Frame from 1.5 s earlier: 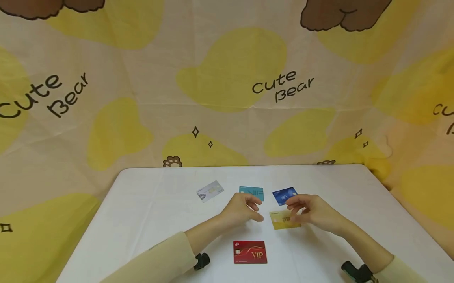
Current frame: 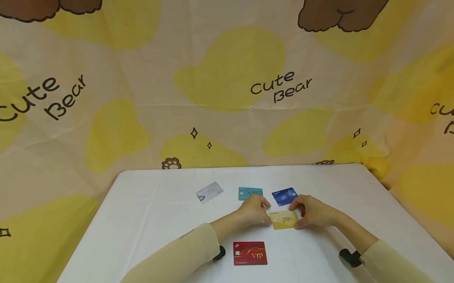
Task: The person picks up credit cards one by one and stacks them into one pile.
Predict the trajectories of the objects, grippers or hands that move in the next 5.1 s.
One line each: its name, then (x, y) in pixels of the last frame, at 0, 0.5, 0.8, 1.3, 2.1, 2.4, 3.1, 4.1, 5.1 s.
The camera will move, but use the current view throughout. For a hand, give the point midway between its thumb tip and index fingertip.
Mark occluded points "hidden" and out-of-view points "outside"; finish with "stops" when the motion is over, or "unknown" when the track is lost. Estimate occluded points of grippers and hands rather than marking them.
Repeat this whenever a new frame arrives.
yellow card: (284, 219) (284, 219) (285, 219) (284, 218) (276, 215) (274, 216) (265, 222) (253, 240) (250, 251)
left hand: (269, 217) (270, 220) (271, 219) (270, 216) (262, 209) (259, 210) (250, 216) (237, 235) (235, 246)
right hand: (290, 220) (289, 220) (290, 219) (291, 216) (285, 212) (283, 211) (274, 216) (262, 234) (259, 246)

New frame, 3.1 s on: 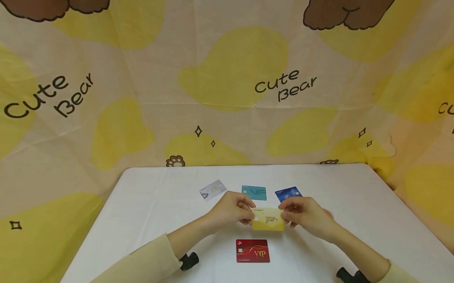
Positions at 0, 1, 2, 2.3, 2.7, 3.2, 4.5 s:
yellow card: (268, 219) (256, 237) (253, 248) (253, 249) stops
left hand: (253, 214) (240, 232) (238, 243) stops
right hand: (277, 214) (265, 232) (262, 244) stops

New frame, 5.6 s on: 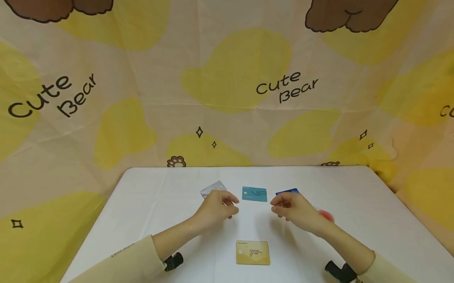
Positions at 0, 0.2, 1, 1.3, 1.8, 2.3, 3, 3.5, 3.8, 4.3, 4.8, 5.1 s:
left hand: (236, 209) (236, 202) (240, 186) (240, 187) (244, 192) (243, 194) (244, 194) (242, 190) (243, 190) (246, 189) (246, 195) (245, 200)
right hand: (269, 209) (272, 199) (267, 184) (264, 187) (261, 194) (259, 196) (261, 196) (263, 194) (264, 191) (267, 190) (268, 194) (268, 199)

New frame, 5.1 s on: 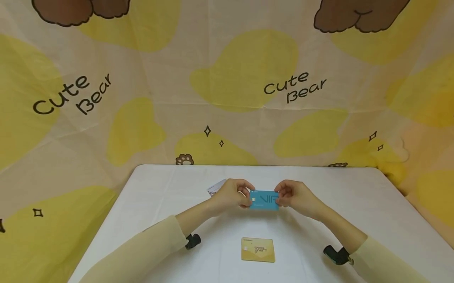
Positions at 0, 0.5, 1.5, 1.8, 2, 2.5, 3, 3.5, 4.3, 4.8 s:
teal VIP card: (264, 200) (262, 210) (260, 237) (259, 243) (259, 246) (258, 248) stops
left hand: (251, 198) (248, 207) (246, 234) (245, 239) (245, 242) (244, 245) stops
right hand: (274, 197) (271, 207) (269, 233) (268, 239) (267, 242) (267, 245) stops

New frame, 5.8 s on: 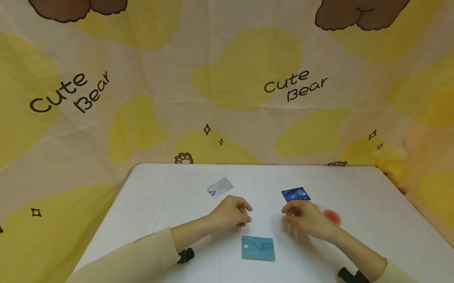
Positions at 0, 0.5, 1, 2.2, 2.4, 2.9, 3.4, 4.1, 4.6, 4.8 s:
dark blue VIP card: (296, 195) (296, 195) (296, 195) (286, 200) (286, 201) (284, 199) (282, 199) (277, 200) (273, 202) (271, 203)
left hand: (249, 218) (261, 201) (265, 193) (267, 200) (268, 200) (270, 200) (266, 197) (262, 196) (259, 198) (257, 199)
right hand: (282, 219) (294, 195) (297, 193) (285, 201) (285, 202) (283, 201) (287, 197) (284, 197) (282, 199) (281, 200)

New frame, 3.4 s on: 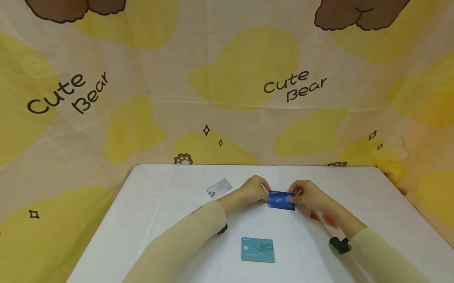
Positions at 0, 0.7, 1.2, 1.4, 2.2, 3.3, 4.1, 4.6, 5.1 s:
dark blue VIP card: (282, 200) (277, 201) (273, 203) (271, 204) (264, 220) (258, 246) (258, 248) stops
left hand: (266, 198) (262, 197) (259, 199) (257, 200) (248, 216) (244, 240) (242, 245) stops
right hand: (286, 198) (284, 198) (281, 200) (281, 201) (274, 216) (268, 241) (267, 244) stops

